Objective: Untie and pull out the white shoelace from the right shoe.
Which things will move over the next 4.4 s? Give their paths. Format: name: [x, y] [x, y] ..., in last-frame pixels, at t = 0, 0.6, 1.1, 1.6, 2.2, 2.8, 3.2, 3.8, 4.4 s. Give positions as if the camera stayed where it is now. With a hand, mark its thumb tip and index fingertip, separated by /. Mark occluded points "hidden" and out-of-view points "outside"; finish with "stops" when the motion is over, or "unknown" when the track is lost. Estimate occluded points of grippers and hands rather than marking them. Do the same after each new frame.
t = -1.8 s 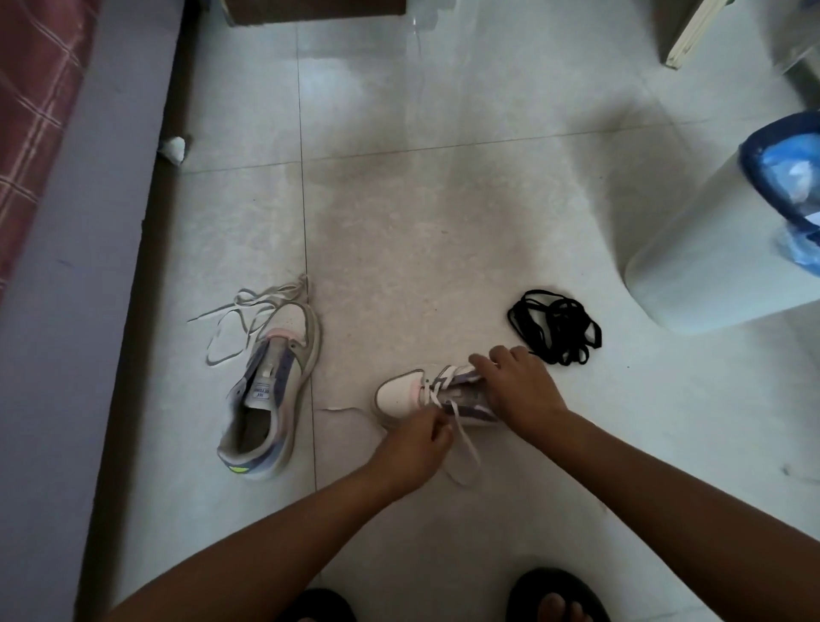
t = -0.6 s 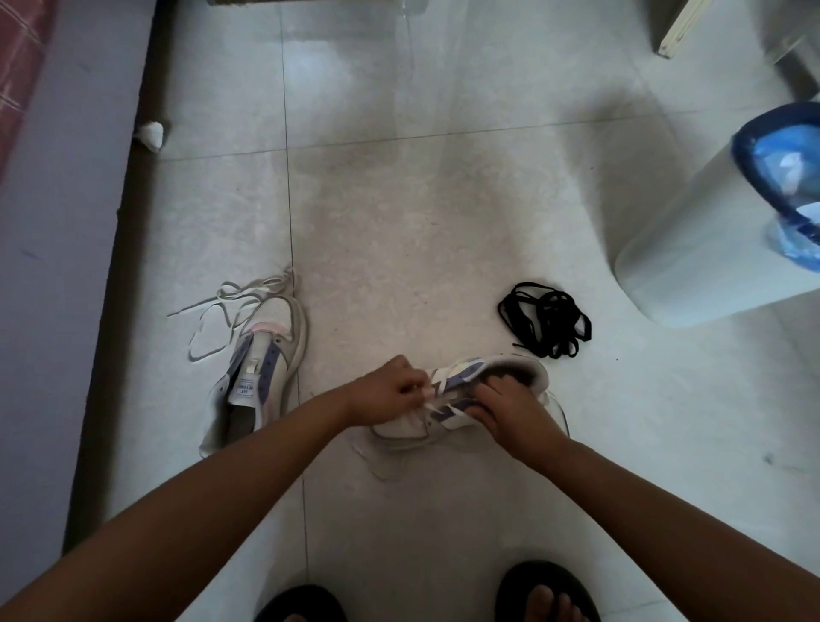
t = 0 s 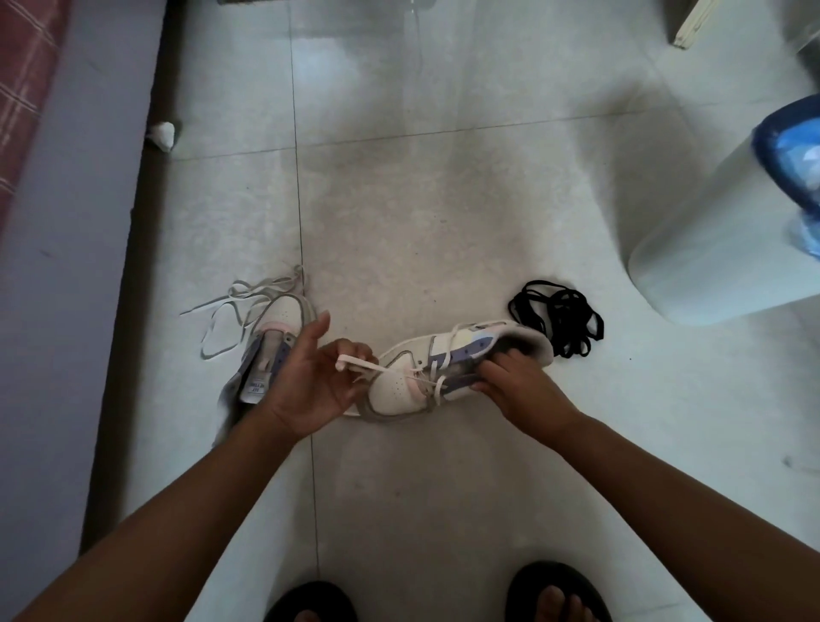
white and purple sneaker: [456, 365] [473, 348] [490, 349] [465, 391] [483, 399] [492, 421] [477, 427] [482, 411] [487, 401]
white shoelace: [391, 371] [411, 396] [403, 373] [418, 290] [407, 303] [414, 304] [443, 366] [413, 367] [417, 403]
left hand: [340, 315]/[341, 368] [394, 362]/[426, 422] [337, 365]/[354, 403] [401, 172]/[415, 191] [463, 378]/[463, 374] [458, 367]/[457, 382] [431, 357]/[434, 401] [354, 327]/[372, 390] [375, 375]/[412, 455]
right hand: [480, 392]/[486, 383] [497, 373]/[497, 362] [505, 355]/[506, 345] [466, 411]/[476, 419] [489, 379]/[496, 363] [508, 388]/[504, 380] [498, 432]/[486, 403] [501, 393]/[499, 378] [507, 379]/[501, 367]

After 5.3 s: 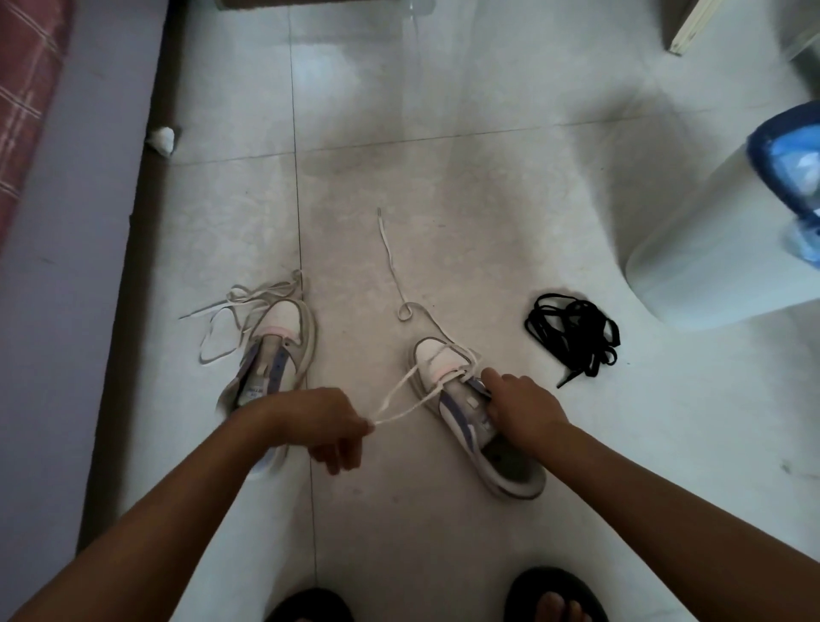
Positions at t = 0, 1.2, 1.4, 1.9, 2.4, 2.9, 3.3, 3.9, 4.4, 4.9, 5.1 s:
white and purple sneaker: [471, 417] [470, 423] [470, 429] [456, 432] [401, 425] [422, 417] [418, 405] [402, 388] [403, 394] stops
white shoelace: [413, 391] [429, 355] [420, 375] [428, 370] [494, 331] [496, 266] [532, 213] [506, 357] [435, 373] [457, 373] [460, 374]
left hand: [370, 418]/[356, 444] [351, 352]/[358, 360] [407, 438]/[389, 423] [435, 414]/[434, 389] [378, 430]/[387, 383] [432, 433]/[395, 377] [415, 459]/[398, 405] [404, 413]/[388, 368] [402, 413]/[389, 371] [401, 413]/[377, 361] [401, 415]/[379, 366]
right hand: [490, 396]/[484, 381] [477, 405]/[490, 398] [474, 387]/[486, 383] [467, 371]/[466, 359] [591, 263]/[602, 258] [553, 173]/[553, 180] outside [585, 322]/[573, 309] [462, 376]/[451, 354] [460, 368]/[463, 370] [463, 362]/[478, 379]

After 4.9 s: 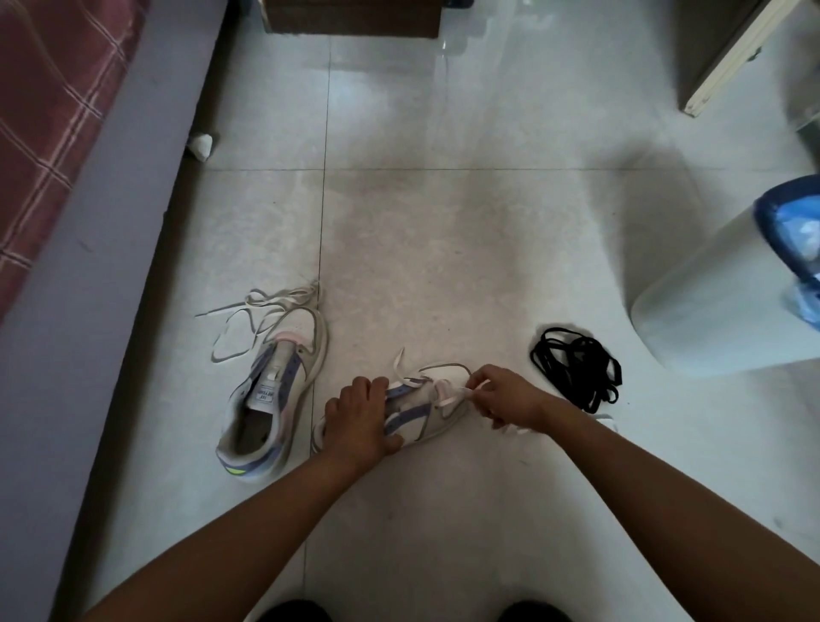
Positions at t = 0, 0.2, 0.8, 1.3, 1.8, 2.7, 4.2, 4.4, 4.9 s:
white and purple sneaker: [405, 413] [404, 412] [405, 412] [407, 412] [407, 414] [423, 410] [432, 412] stops
white shoelace: [464, 395] [468, 396] [494, 344] [522, 312] [541, 298] [497, 330] [448, 324] [487, 360] [542, 353]
left hand: [404, 430]/[385, 376] [404, 432]/[387, 381] [401, 428]/[385, 383] [402, 425]/[385, 382] [400, 428]/[385, 384] [426, 402]/[422, 363] [425, 404]/[433, 367] [440, 401]/[434, 376] [431, 439]/[428, 408]
right hand: [466, 391]/[468, 393] [470, 385]/[483, 403] [509, 321]/[531, 345] [556, 264]/[571, 296] [586, 247]/[586, 281] [524, 286]/[563, 287] [445, 315]/[459, 317] [517, 341]/[514, 334] [448, 380]/[445, 376]

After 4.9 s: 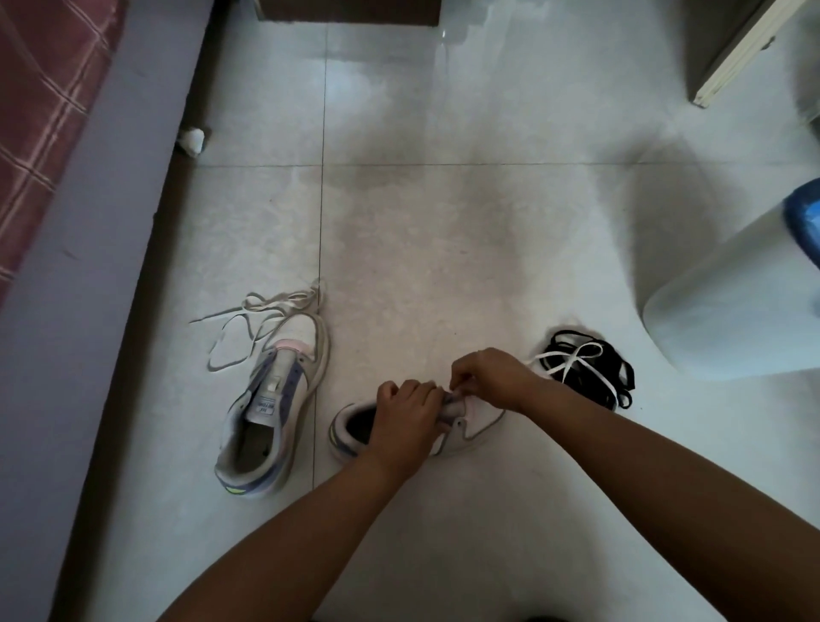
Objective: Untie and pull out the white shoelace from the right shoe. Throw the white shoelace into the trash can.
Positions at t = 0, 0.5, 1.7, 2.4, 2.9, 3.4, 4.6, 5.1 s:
white and purple sneaker: [436, 423] [440, 418] [397, 405] [407, 411] stops
white shoelace: [557, 362] [562, 361] [499, 434] [460, 360] [408, 345] [424, 346] [539, 325] outside
white shoelace: [255, 315] [255, 315] [255, 315] [255, 315] [255, 315] [286, 308] [532, 316] outside
left hand: [439, 451]/[436, 418] [446, 412]/[457, 391] [466, 426]/[459, 343] [450, 334]/[459, 350] [417, 371]/[417, 349] [262, 332]/[272, 314] [535, 388]/[573, 361] unknown
right hand: [457, 388]/[453, 383] [466, 378]/[462, 379] [521, 428]/[513, 422] [469, 401]/[465, 367] [398, 327]/[381, 336] [409, 331]/[400, 347] [528, 296]/[521, 308] outside

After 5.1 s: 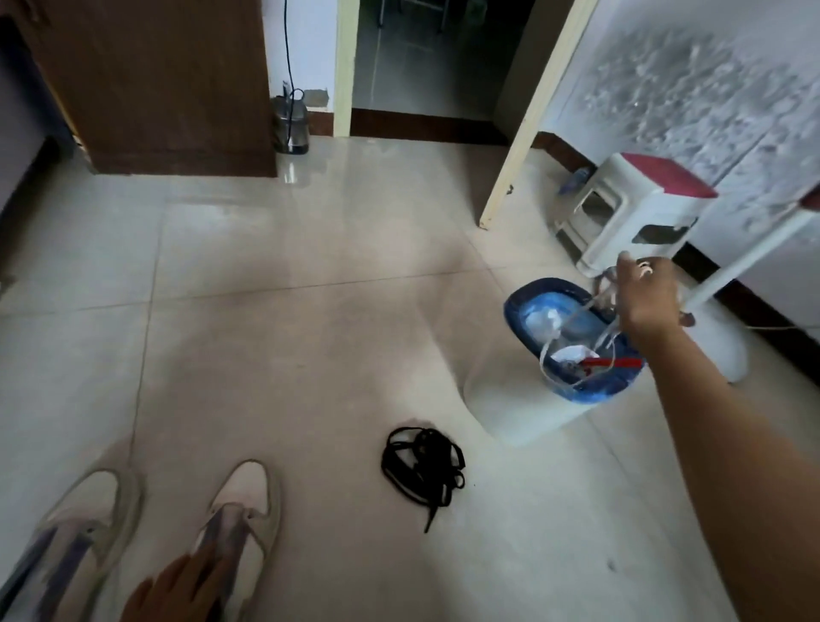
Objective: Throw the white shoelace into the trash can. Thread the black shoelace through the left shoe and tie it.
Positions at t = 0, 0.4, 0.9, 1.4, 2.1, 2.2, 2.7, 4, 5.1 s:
white and purple sneaker: [64, 558] [64, 558] [64, 558] [104, 570] [208, 543] [210, 548] [209, 558] [145, 570] [145, 570]
white shoelace: [592, 327] [571, 349] [571, 349] [571, 349] hidden hidden hidden hidden hidden
white shoelace: [592, 327] [571, 350] hidden hidden hidden hidden hidden hidden hidden
black shoelace: [424, 467] [424, 467] [424, 467] [417, 482] [342, 519] [342, 517] [337, 538] [308, 348] [232, 346]
black shoelace: [424, 467] [424, 467] [424, 467] [415, 482] [338, 520] [337, 519] [329, 542] [260, 557] [260, 557]
right hand: [622, 253]/[620, 270] [585, 298]/[581, 310] [350, 501]/[350, 484] [414, 524]/[417, 490] [309, 553]/[324, 552] [306, 553]/[319, 547] [343, 512]/[339, 511] [416, 359]/[420, 384] [204, 356]/[190, 340]

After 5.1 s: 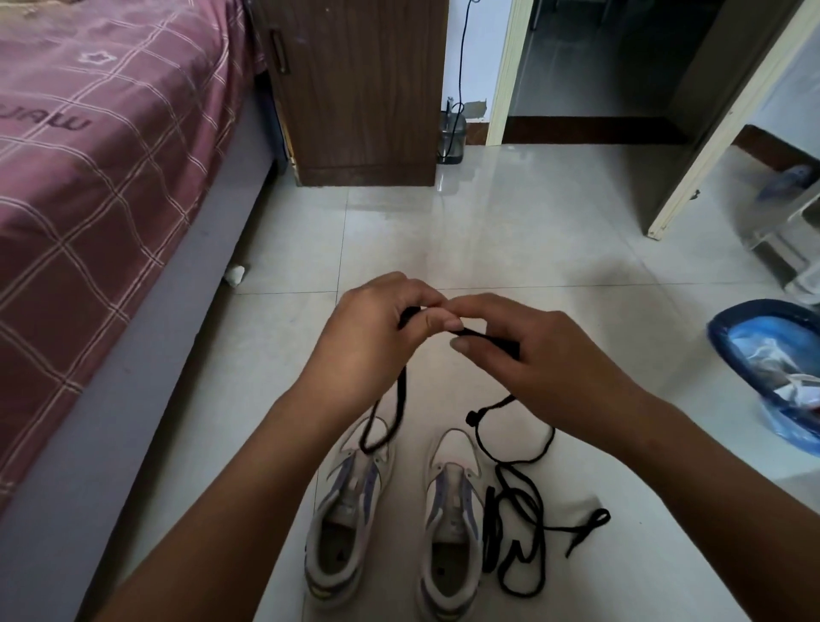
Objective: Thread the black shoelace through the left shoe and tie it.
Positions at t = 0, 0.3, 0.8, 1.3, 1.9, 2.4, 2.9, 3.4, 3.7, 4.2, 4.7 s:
white and purple sneaker: [452, 523] [452, 523] [452, 523] [452, 523] [452, 523] [449, 520] [503, 507] [487, 509] stops
white and purple sneaker: [347, 510] [347, 510] [347, 510] [347, 510] [347, 510] [358, 512] [391, 513] [379, 515] stops
black shoelace: [468, 333] [428, 287] [438, 326] [433, 336] [437, 368] [410, 416] [436, 419] [415, 443] [430, 371] [395, 373] [389, 337]
left hand: [447, 312]/[444, 315] [305, 251]/[300, 274] [362, 331]/[355, 350] [362, 336]/[357, 354] [239, 367]/[227, 388] [356, 516]/[345, 512] [385, 511]/[377, 513] [415, 379]/[435, 351] [310, 441]/[313, 429] [193, 544]/[186, 571] [315, 421]/[331, 446]
right hand: [457, 338]/[446, 324] [536, 307]/[532, 325] [513, 287]/[513, 299] [495, 306]/[483, 277] [621, 352]/[636, 384] [457, 542]/[474, 525] [504, 491]/[523, 501] [399, 342]/[395, 375] [474, 278]/[468, 291] [559, 228]/[554, 236] [435, 356]/[423, 368]

